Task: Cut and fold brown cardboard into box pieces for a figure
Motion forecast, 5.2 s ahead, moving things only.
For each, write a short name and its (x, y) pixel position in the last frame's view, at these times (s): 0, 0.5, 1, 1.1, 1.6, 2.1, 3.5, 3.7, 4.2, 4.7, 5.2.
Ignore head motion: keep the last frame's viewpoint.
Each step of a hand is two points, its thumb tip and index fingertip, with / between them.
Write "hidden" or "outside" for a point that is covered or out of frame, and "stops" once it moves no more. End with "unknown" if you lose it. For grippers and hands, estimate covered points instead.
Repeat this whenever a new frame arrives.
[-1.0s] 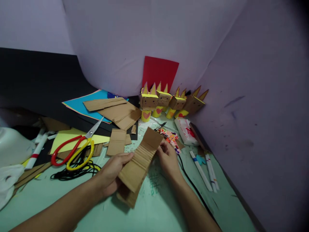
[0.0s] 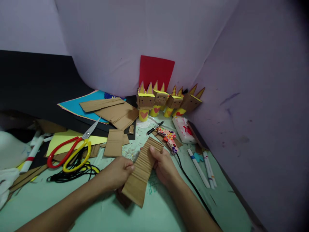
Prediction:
wide corrugated cardboard strip: (142, 171) (142, 170) (143, 173) (144, 171) (145, 160) (149, 159) (151, 173) (149, 173) (144, 185) (144, 145) (164, 155)
left hand: (137, 167)/(129, 177) (132, 165)/(127, 175) (143, 173)/(141, 170) (145, 184)/(145, 179) (149, 179)/(149, 172) (156, 176)/(155, 163) (153, 167)/(150, 179) (151, 162)/(145, 178) (139, 155)/(137, 152) (121, 135)/(117, 140) (140, 153)/(136, 157)
right hand: (149, 146)/(148, 143) (151, 146)/(149, 143) (154, 144)/(152, 142) (155, 142)/(153, 141) (147, 147)/(142, 147) (150, 146)/(148, 147) (156, 142)/(146, 146) (155, 145)/(143, 145) (140, 158)/(130, 173) (139, 161)/(134, 151) (148, 149)/(147, 145)

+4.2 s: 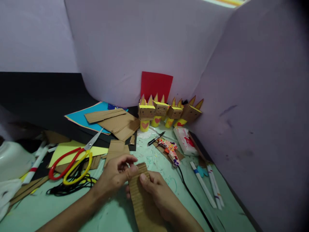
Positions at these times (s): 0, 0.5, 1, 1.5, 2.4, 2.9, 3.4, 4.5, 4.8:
wide corrugated cardboard strip: (143, 201) (143, 157) (164, 168) (164, 166) (184, 164) (182, 164) (190, 166) (191, 169) (192, 170)
red and yellow scissors: (78, 158) (78, 158) (78, 158) (78, 158) (83, 155) (78, 146) (137, 174) (144, 174) (143, 174)
left hand: (139, 167)/(137, 164) (122, 147)/(118, 152) (139, 166)/(136, 169) (140, 170)/(138, 167) (80, 158)/(83, 151) (79, 142)/(74, 139) (138, 182)/(143, 160) stops
right hand: (139, 171)/(129, 187) (139, 174)/(134, 163) (148, 162)/(147, 157) (148, 158)/(149, 158) (169, 152)/(167, 150) (167, 153)/(166, 150) (175, 151)/(174, 149) (174, 155)/(171, 146) (176, 156)/(174, 148)

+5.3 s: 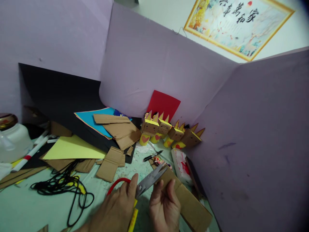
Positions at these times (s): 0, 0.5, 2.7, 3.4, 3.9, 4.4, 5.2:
wide corrugated cardboard strip: (186, 199) (186, 199) (158, 185) (157, 193) (155, 203) (140, 217) (141, 224)
red and yellow scissors: (135, 193) (135, 191) (79, 156) stops
right hand: (171, 180)/(170, 172) (170, 181)/(169, 176) (168, 171)/(157, 170) (169, 171)/(155, 168) (166, 173)/(159, 174) (136, 184)/(135, 191) (138, 186)/(135, 193)

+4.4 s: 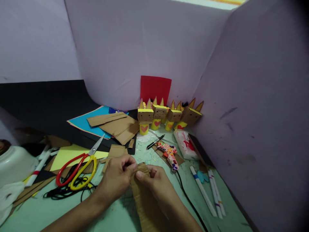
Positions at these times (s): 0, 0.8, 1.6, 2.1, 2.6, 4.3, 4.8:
wide corrugated cardboard strip: (145, 201) (148, 206) (148, 204) (148, 196) (159, 189) (159, 193) (154, 191)
red and yellow scissors: (83, 164) (85, 162) (118, 119) (102, 160) (124, 172) hidden (80, 153)
left hand: (137, 163)/(135, 171) (78, 174)/(85, 162) (128, 121)/(126, 117) (114, 155)/(113, 150) (117, 182)/(131, 165) unknown
right hand: (135, 175)/(137, 180) (139, 175)/(140, 181) (138, 177)/(140, 186) (142, 172)/(142, 180) (154, 164)/(159, 173) (151, 170)/(160, 179) (153, 161)/(149, 165)

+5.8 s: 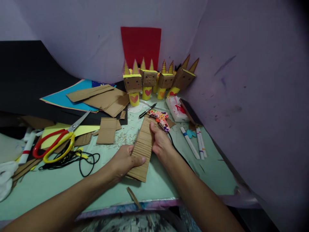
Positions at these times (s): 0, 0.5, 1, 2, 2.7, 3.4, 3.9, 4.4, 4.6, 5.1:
wide corrugated cardboard strip: (143, 150) (140, 150) (131, 150) (138, 160) (134, 163) stops
creased cardboard strip: (135, 174) (130, 155) (125, 139) (122, 140) (127, 147) (134, 136) (134, 143) (137, 144) stops
left hand: (150, 160)/(146, 156) (145, 158)/(143, 156) (129, 138)/(133, 141) (124, 132)/(129, 132) (125, 139)/(128, 147) (124, 144)/(129, 134) (127, 150)/(129, 134) (128, 157)/(131, 138) stops
right hand: (150, 123)/(147, 124) (147, 119)/(147, 122) (144, 122)/(141, 126) (141, 151)/(139, 135) (154, 128)/(151, 125) (140, 141)/(147, 133) (139, 148)/(141, 138) (142, 149)/(143, 137) (142, 151)/(143, 140) (141, 154)/(144, 145)

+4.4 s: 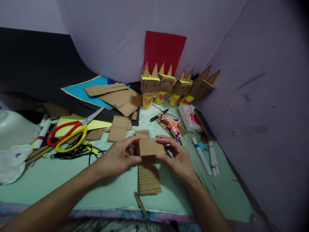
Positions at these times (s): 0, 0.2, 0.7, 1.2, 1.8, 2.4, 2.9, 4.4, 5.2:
left hand: (141, 159)/(143, 140) (141, 160)/(143, 141) (139, 160)/(142, 141) (141, 158)/(144, 139) (141, 158)/(142, 137) (132, 158)/(142, 133) (133, 158)/(143, 134) (135, 157)/(143, 134) (135, 166)/(138, 135)
right hand: (155, 154)/(157, 142) (155, 156)/(157, 144) (154, 160)/(158, 150) (154, 161)/(157, 151) (157, 165)/(153, 139) (156, 163)/(153, 138) (155, 164)/(153, 139) (153, 163)/(152, 139) (151, 163)/(150, 140)

